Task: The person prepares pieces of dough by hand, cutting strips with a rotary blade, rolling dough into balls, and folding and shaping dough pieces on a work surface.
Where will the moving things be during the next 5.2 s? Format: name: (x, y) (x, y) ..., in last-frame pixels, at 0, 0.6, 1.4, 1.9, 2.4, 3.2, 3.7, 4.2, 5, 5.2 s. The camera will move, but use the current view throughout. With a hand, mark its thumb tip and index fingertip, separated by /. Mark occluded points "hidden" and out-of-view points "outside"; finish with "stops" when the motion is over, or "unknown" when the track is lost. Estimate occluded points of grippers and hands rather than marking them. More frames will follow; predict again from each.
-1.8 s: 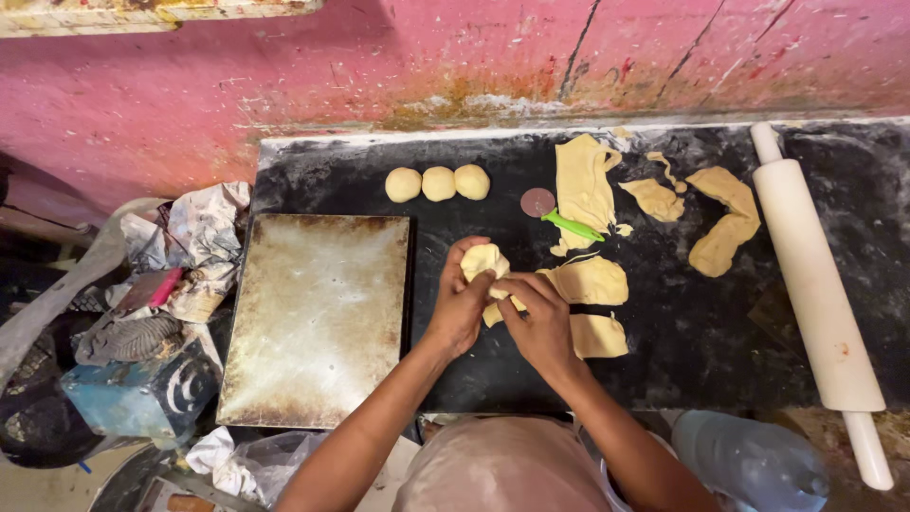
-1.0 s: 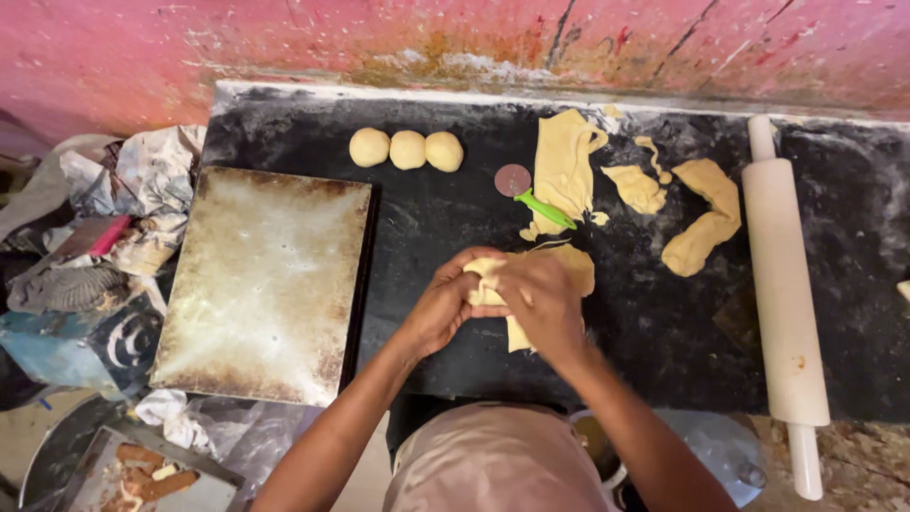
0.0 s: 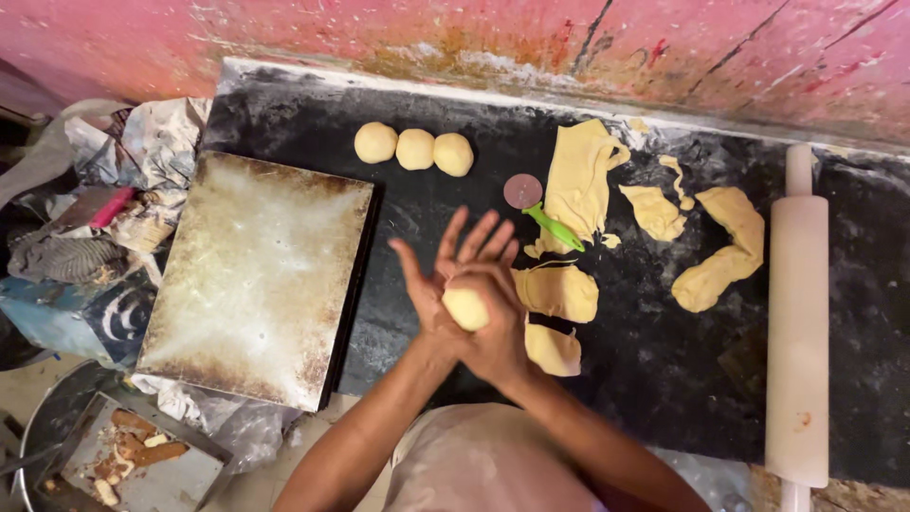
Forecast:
round dough ball: (374, 142) (374, 142) (415, 140) stops
round dough ball: (414, 149) (414, 149) (447, 146) (457, 142) stops
round dough ball: (454, 154) (454, 154) (484, 143) (492, 144) stops
lump of yellow dough: (466, 306) (500, 161) (512, 151) (528, 144) stops
piece of yellow dough: (549, 348) (549, 348) (549, 348) (547, 352) (448, 329) (419, 319) (426, 283) (452, 260) (463, 260) (476, 264)
left hand: (391, 245)/(467, 208) (436, 169)/(404, 134) (445, 180)/(444, 131) (475, 330)/(471, 294) (450, 306)/(468, 299) (404, 302)/(421, 297) (389, 264)/(421, 262) (420, 233)/(455, 241) (429, 242)/(452, 234) (451, 246)/(472, 236)
right hand: (436, 311)/(456, 285) (467, 170)/(489, 139) (491, 176)/(492, 126) (554, 353)/(579, 334) (472, 377)/(470, 350) (524, 265)/(552, 244) (560, 254)/(575, 238) (654, 232)/(649, 214) (524, 281)/(521, 271) (502, 311)/(499, 290)

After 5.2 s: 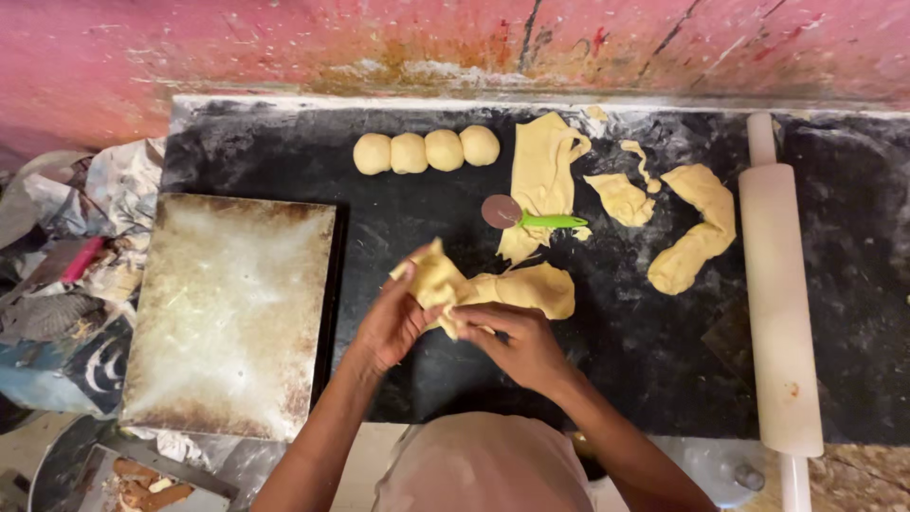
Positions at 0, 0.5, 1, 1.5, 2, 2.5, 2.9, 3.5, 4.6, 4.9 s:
piece of yellow dough: (434, 282) (477, 311) (413, 291) (418, 282) (472, 297) (445, 285) (445, 276) (453, 273) (406, 318) (374, 244)
left hand: (409, 264)/(433, 250) (488, 332)/(482, 276) (410, 291)/(417, 274) (418, 279)/(424, 262) (472, 331)/(452, 245) (445, 295)/(452, 259) (455, 292)/(456, 256) (442, 276)/(466, 242) (326, 293)/(390, 239) (298, 237)/(307, 197)
right hand: (468, 324)/(463, 303) (470, 316)/(474, 295) (524, 285)/(524, 277) (494, 283)/(501, 250) (468, 306)/(467, 275) (460, 292)/(455, 263) (470, 272)/(459, 261) (467, 281)/(475, 235) (360, 337)/(373, 286) (321, 253)/(340, 210)

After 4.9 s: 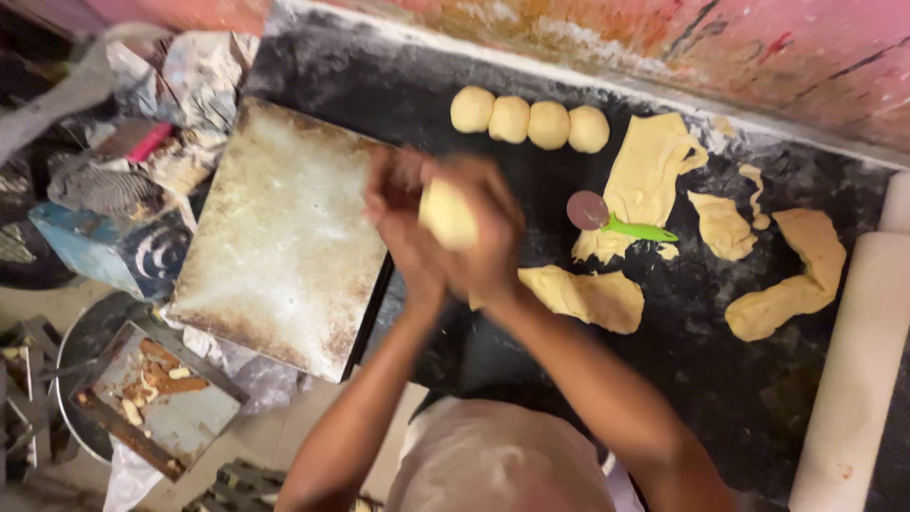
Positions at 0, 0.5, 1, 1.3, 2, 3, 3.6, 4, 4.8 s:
green-handled rotary cutter: (619, 225) (589, 214) (539, 283) (536, 316) (580, 372) (704, 324) stops
piece of yellow dough: (448, 213) (455, 161) stops
strip of yellow dough: (569, 293) (556, 291) (562, 299) (558, 294) (553, 297) (632, 191) (593, 299) (530, 335) (487, 266)
small piece of yellow dough: hidden hidden hidden (498, 292) (475, 294) stops
large ragged dough sheet: (647, 174) (647, 174) (647, 174) (647, 174) (647, 174) (646, 161) (644, 218) (623, 226) (618, 222)
left hand: (387, 196)/(395, 151) (492, 298)/(479, 278) (493, 293)/(484, 277) (486, 288)/(479, 272) (539, 303)/(555, 283) (604, 194)/(606, 180) (566, 269)/(576, 260) (528, 355)/(516, 261) (476, 246)/(500, 231)
right hand: (405, 217)/(436, 176) (614, 234)/(602, 208) (534, 298)/(545, 296) (531, 335)/(545, 339) (574, 388)/(589, 393) (576, 239)/(582, 232) (606, 277)/(620, 251) (550, 305)/(546, 289) (594, 264)/(626, 251)

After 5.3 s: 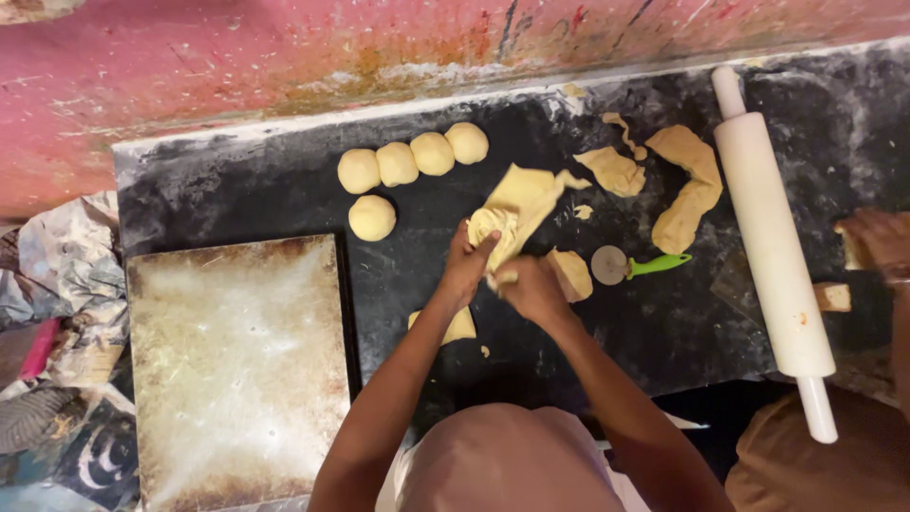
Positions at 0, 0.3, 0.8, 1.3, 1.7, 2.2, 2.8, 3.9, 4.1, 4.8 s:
strip of yellow dough: (492, 230) (493, 253) (483, 298) (500, 315) (486, 307) (484, 294) (473, 301) (492, 322) (452, 323) (461, 348)
left hand: (499, 234)/(494, 221) (496, 250)/(498, 236) (485, 308)/(491, 271) (516, 358)/(508, 316) (490, 321)/(504, 282) (481, 307)/(500, 273) (479, 303)/(463, 273) (474, 332)/(475, 280) (398, 284)/(455, 269) (353, 327)/(397, 248)
right hand: (502, 292)/(496, 283) (503, 314)/(500, 288) (497, 323)/(496, 294) (516, 341)/(500, 298) (515, 317)/(496, 306) (504, 316)/(497, 268) (499, 335)/(503, 323) (505, 343)/(485, 301) (495, 361)/(474, 344) (441, 375)/(449, 340)

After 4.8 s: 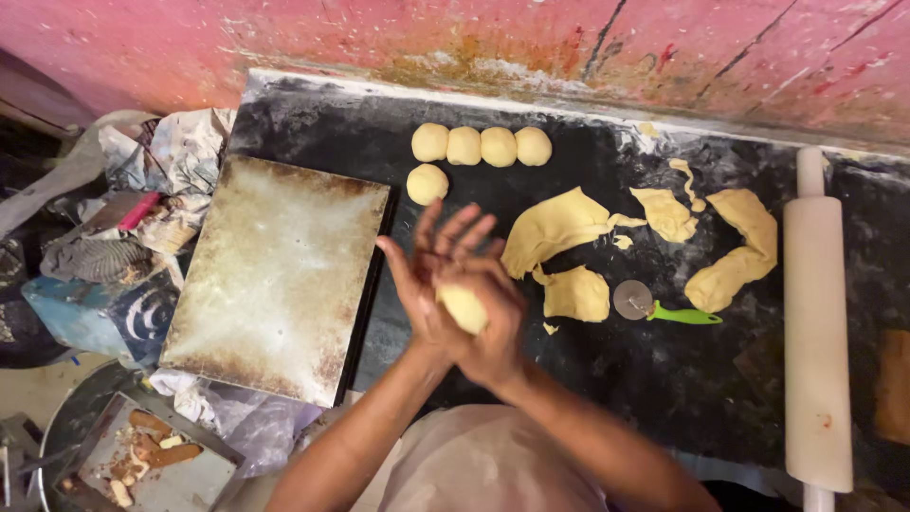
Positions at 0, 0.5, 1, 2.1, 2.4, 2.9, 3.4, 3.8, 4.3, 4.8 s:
strip of yellow dough: (461, 306) (469, 190) stops
small piece of yellow dough: (452, 302) (463, 310) (481, 308) (521, 235) (530, 245) (497, 292) (490, 320) (466, 302) (502, 282) (475, 269)
large ragged dough sheet: (555, 228) (555, 228) (555, 228) (574, 222) (559, 228) stops
left hand: (376, 243)/(436, 192) (463, 321)/(452, 305) (473, 294)/(473, 284) (527, 236)/(515, 226) (529, 251)/(525, 227) (489, 291)/(499, 261) (494, 338)/(484, 304) (466, 303)/(459, 275) (498, 290)/(488, 250) (486, 272)/(490, 244)
right hand: (433, 305)/(450, 279) (531, 285)/(534, 273) (493, 319)/(496, 300) (517, 282)/(518, 282) (532, 332)/(529, 313) (512, 313)/(509, 284) (513, 324)/(504, 295) (614, 234)/(614, 204) (519, 289)/(521, 271) (525, 319)/(525, 317)

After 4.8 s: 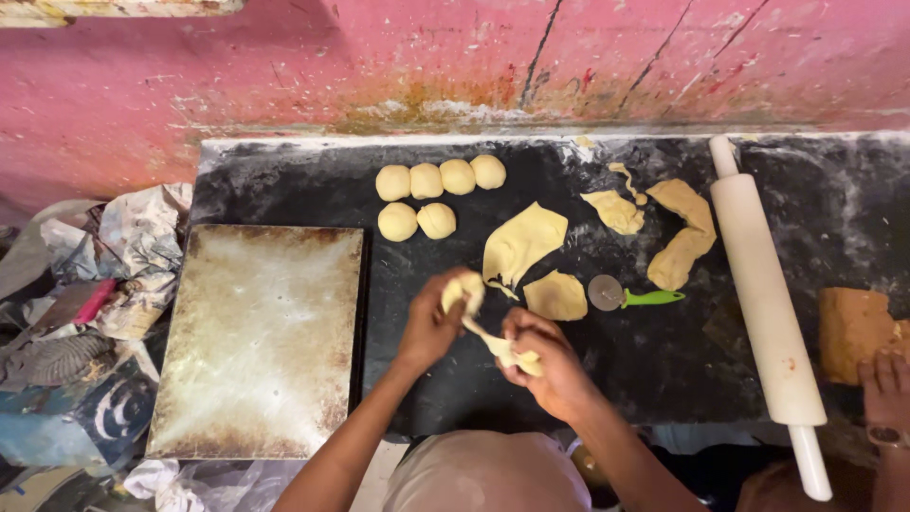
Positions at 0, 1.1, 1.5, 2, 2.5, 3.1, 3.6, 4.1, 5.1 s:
small piece of yellow dough: (464, 294) (460, 308) (453, 294) (458, 277) (467, 286) (446, 299) (434, 319) (477, 217) (477, 217)
square piece of yellow dough: (555, 296) (555, 296) (555, 296) (555, 296) (555, 296) (555, 296) (555, 296) (550, 316) (491, 356)
left hand: (471, 297)/(471, 271) (471, 310)/(475, 276) (446, 292)/(460, 265) (463, 278)/(452, 252) (464, 287)/(471, 257) (412, 258)/(466, 253) (364, 275)/(415, 234) (423, 244)/(439, 211) (473, 327)/(480, 330)
right hand: (517, 333)/(517, 332) (483, 301)/(485, 285) (457, 328)/(459, 295) (471, 313)/(475, 309) (473, 328)/(469, 303) (447, 317)/(454, 289) (416, 309)/(423, 289) (541, 274)/(545, 263) (496, 341)/(491, 317)

